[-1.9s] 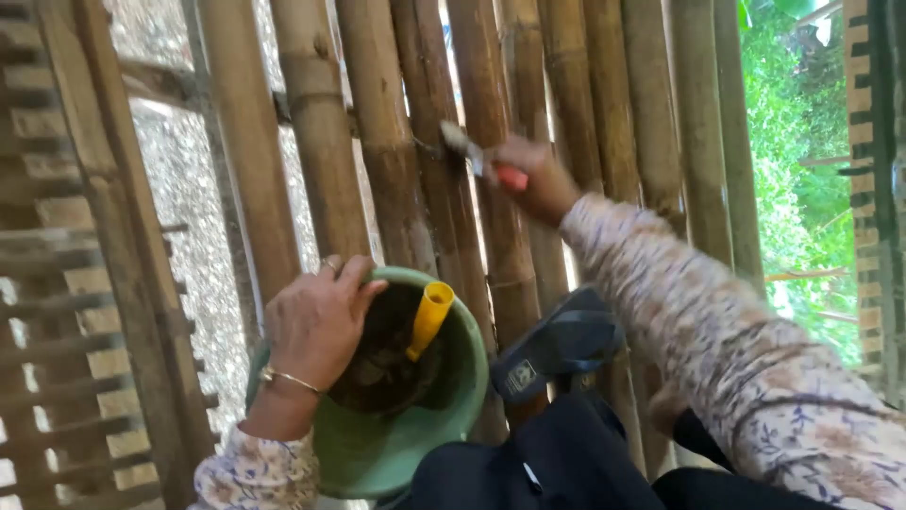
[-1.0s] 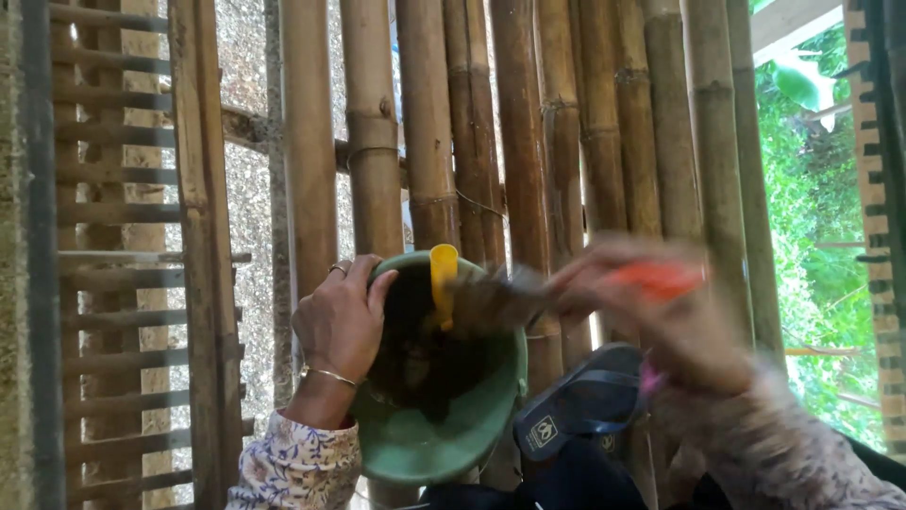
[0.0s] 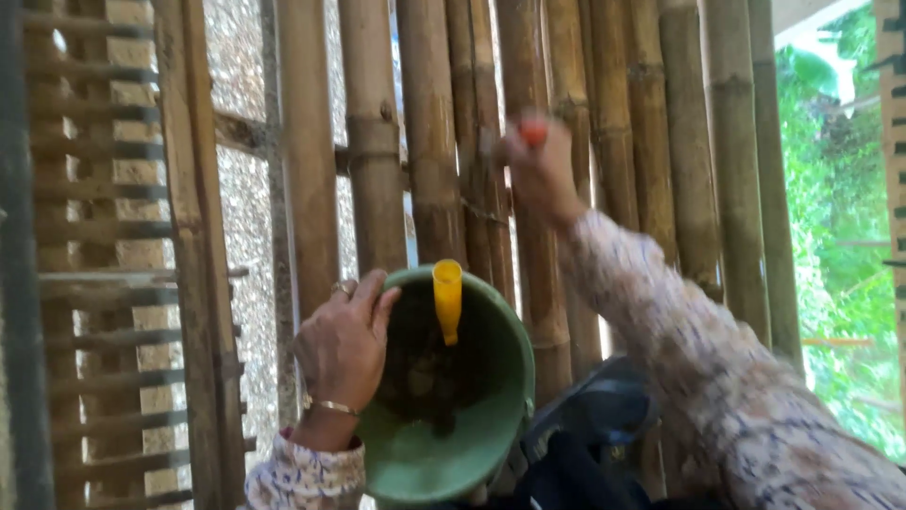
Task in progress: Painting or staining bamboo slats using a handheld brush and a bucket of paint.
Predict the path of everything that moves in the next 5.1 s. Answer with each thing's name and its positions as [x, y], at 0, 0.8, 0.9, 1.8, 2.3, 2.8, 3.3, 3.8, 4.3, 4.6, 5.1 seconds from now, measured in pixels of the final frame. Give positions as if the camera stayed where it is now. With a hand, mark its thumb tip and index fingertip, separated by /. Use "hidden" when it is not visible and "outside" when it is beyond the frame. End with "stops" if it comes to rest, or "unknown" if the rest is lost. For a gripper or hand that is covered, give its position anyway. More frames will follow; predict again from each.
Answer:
green plastic bucket: [432, 382] [432, 387] [436, 390] [440, 391] [443, 440] [443, 443] [441, 440] [440, 439] [438, 444] [438, 437] [393, 441]
red-handled paintbrush: [512, 139] [538, 199] [525, 164] [551, 260] [515, 208] [501, 157] [502, 198] [521, 240] [553, 226] [542, 292] [505, 247]
left hand: [398, 292]/[384, 276] [398, 293]/[382, 275] [400, 295]/[384, 277] [410, 300]/[395, 279] [430, 341]/[421, 317] [430, 344]/[421, 319] [426, 343]/[420, 320] [421, 343]/[422, 319] [401, 354]/[423, 317] [385, 370]/[397, 322] [334, 374]/[347, 331]
right hand: [493, 135]/[497, 153] [550, 207]/[545, 204] [524, 174]/[525, 171] [552, 255]/[552, 254] [522, 230]/[522, 221] [499, 170]/[497, 166] [513, 209]/[513, 203] [518, 250]/[522, 245] [551, 237]/[548, 229] [539, 305]/[536, 297] [507, 263]/[507, 252]

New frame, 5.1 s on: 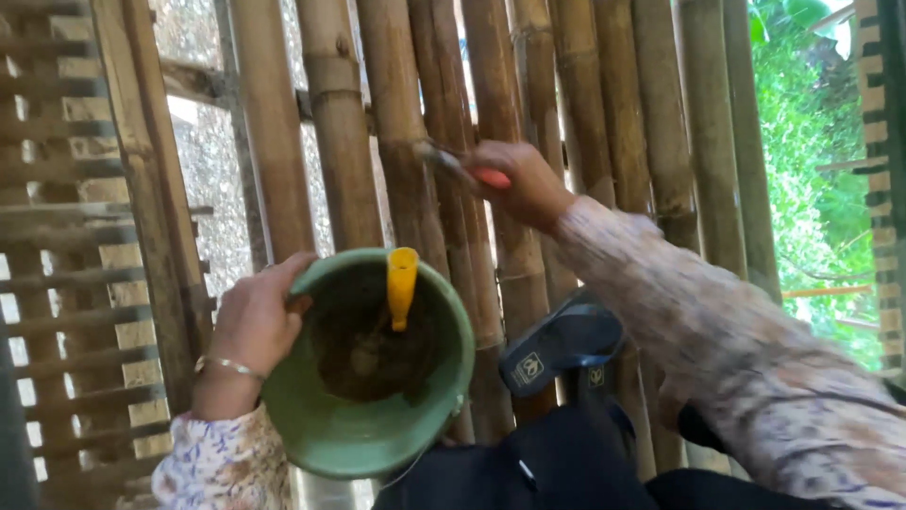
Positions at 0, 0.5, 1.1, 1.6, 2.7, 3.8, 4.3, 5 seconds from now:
green plastic bucket: [368, 364] [344, 372] [347, 369] [323, 381] [336, 374] [342, 391] [346, 390] [351, 400]
red-handled paintbrush: [464, 167] [471, 154] [470, 244] [403, 383] [410, 159] [400, 257] [475, 248] [435, 242]
yellow-handled paint roller: [401, 286] [401, 286] [401, 286] [280, 326] [203, 323] [217, 348] [234, 344] [244, 384]
left hand: [306, 303]/[315, 261] [281, 311]/[283, 274] [329, 275]/[315, 255] [335, 302]/[313, 268] [300, 303]/[245, 297] [304, 321]/[245, 322] [308, 327]/[253, 324] [300, 347]/[239, 360]
right hand: [468, 184]/[466, 172] [469, 152]/[465, 151] [463, 248]/[467, 244] [400, 408]/[405, 402] [423, 178]/[410, 163] [414, 303]/[428, 297] [470, 252]/[463, 245] [439, 232]/[448, 274]

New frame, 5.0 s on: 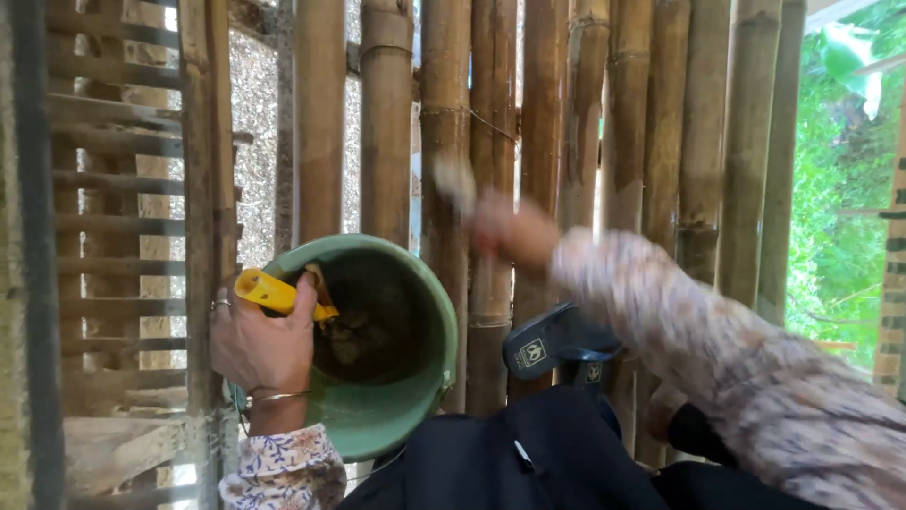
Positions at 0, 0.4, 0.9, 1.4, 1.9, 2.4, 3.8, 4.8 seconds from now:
green plastic bucket: [354, 348] [362, 355] [358, 361] [362, 363] [362, 360] [354, 366] [359, 273] [368, 262]
red-handled paintbrush: [467, 205] [456, 176] [457, 152] [421, 211] [446, 136] [481, 125] outside [521, 159]
yellow-handled paint roller: [276, 295] [284, 302] [285, 312] [284, 317] [283, 314] [282, 319] [287, 230] [300, 214]
left hand: [313, 287]/[252, 288] [318, 296]/[252, 289] [322, 299]/[253, 299] [321, 301]/[253, 301] [321, 298]/[253, 300] [317, 296]/[256, 305] [327, 203]/[266, 197] [344, 190]/[284, 183]
right hand: [474, 196]/[472, 240] [476, 206]/[458, 185] [453, 154]/[469, 169] [413, 211]/[414, 218] [446, 166]/[441, 150] [488, 156]/[477, 132] outside [519, 163]/[531, 174]

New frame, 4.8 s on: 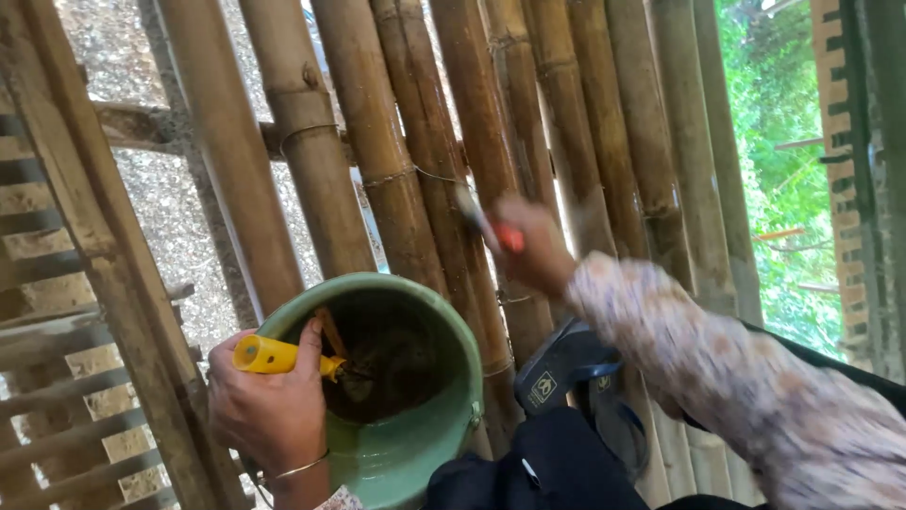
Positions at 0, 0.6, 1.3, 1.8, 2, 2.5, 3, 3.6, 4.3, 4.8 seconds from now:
green plastic bucket: [368, 391] [387, 378] [572, 286] [627, 286] [625, 289] [677, 377] [662, 407] [610, 377] [622, 372] [649, 380]
red-handled paintbrush: [487, 224] [517, 259] [633, 212] [702, 155] [706, 158] [710, 266] [695, 259] [688, 225] [820, 266] [658, 392]
yellow-handled paint roller: [278, 357] [290, 333] [515, 216] [603, 209] [598, 214] [657, 300] [611, 345] [541, 355] [558, 360] [591, 346]
left hand: [317, 323]/[251, 346] [332, 308]/[292, 334] [553, 209]/[517, 223] [617, 218]/[598, 207] [615, 224]/[594, 207] [672, 316]/[652, 287] [627, 353]/[615, 331] [560, 344]/[539, 331] [578, 352]/[554, 339] [614, 343]/[586, 335]
right hand: [486, 228]/[502, 238] [503, 258]/[526, 266] [609, 223]/[611, 219] [695, 161]/[695, 159] [705, 165]/[701, 156] [715, 279]/[711, 273] [700, 269]/[694, 263] [677, 239]/[683, 247] [810, 262]/[801, 258] [661, 396]/[669, 390]

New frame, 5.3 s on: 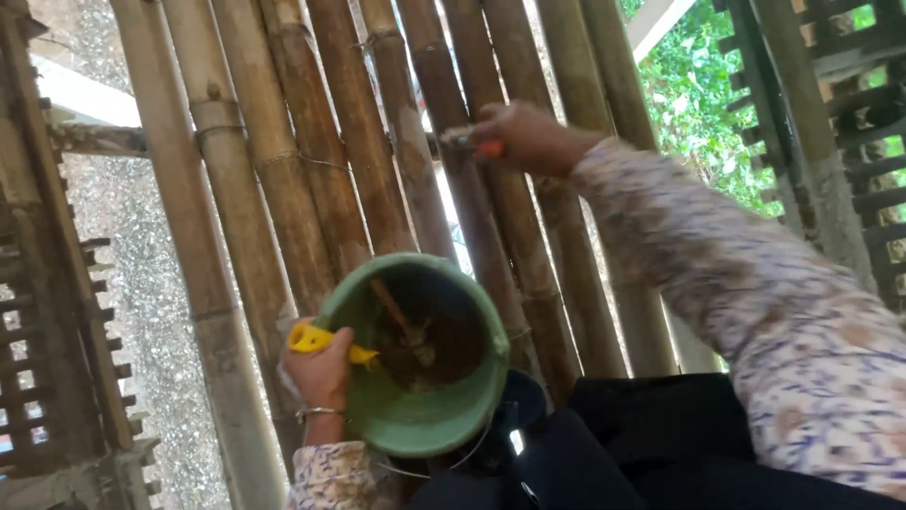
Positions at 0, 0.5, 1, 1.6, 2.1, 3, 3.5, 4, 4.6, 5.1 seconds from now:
green plastic bucket: [411, 354] [384, 361] [362, 366] [322, 332] [303, 328] [307, 322] [317, 304] [319, 304] [319, 307] [313, 285]
red-handled paintbrush: [471, 143] [450, 140] [441, 143] [407, 116] [403, 154] [447, 226] [472, 255] [488, 279] [466, 269] [434, 232]
yellow-handled paint roller: [323, 341] [301, 353] [283, 332] [261, 274] [319, 248] [315, 239] [295, 225] [293, 226] [293, 228] [263, 216]
left hand: [345, 331]/[326, 325] [321, 337]/[300, 334] [317, 332]/[293, 317] [288, 276]/[260, 262] [335, 263]/[320, 234] [327, 248]/[312, 234] [320, 235]/[296, 217] [325, 233]/[297, 216] [319, 236]/[295, 218] [289, 215]/[262, 213]
right hand: [476, 159]/[476, 149] [462, 154]/[455, 153] [437, 152]/[445, 156] [406, 128]/[403, 123] [410, 175]/[415, 167] [437, 225]/[441, 225] [486, 277]/[466, 262] [490, 299]/[487, 291] [469, 283]/[472, 275] [425, 242]/[419, 229]

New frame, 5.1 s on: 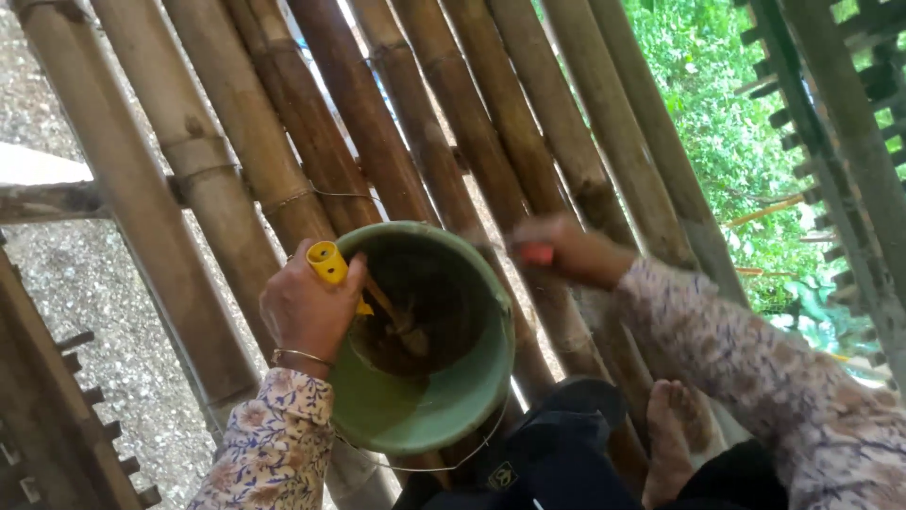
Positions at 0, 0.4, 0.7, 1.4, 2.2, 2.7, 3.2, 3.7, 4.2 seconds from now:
green plastic bucket: [408, 337] [408, 337] [401, 321] [394, 301] [450, 406] [447, 410] [447, 430] [405, 415] [396, 418]
red-handled paintbrush: [528, 252] [460, 173] [412, 117] [440, 167] [480, 174] [585, 322] [464, 414] [481, 255] [418, 210]
yellow-handled paint roller: [333, 269] [334, 274] [323, 256] [315, 236] [404, 325] [401, 324] [396, 346] [320, 359] [316, 365]
left hand: [364, 262]/[328, 266] [364, 266]/[331, 268] [352, 250]/[319, 251] [339, 232]/[311, 229] [422, 335]/[404, 316] [416, 330]/[401, 326] [418, 357]/[384, 344] [346, 363]/[309, 356] [339, 362]/[304, 361]
right hand: [520, 264]/[509, 252] [474, 187]/[483, 188] [414, 129]/[411, 123] [428, 171]/[444, 177] [478, 197]/[475, 187] [581, 340]/[564, 320] [468, 414]/[459, 399] [477, 279]/[466, 252] [432, 229]/[423, 217]

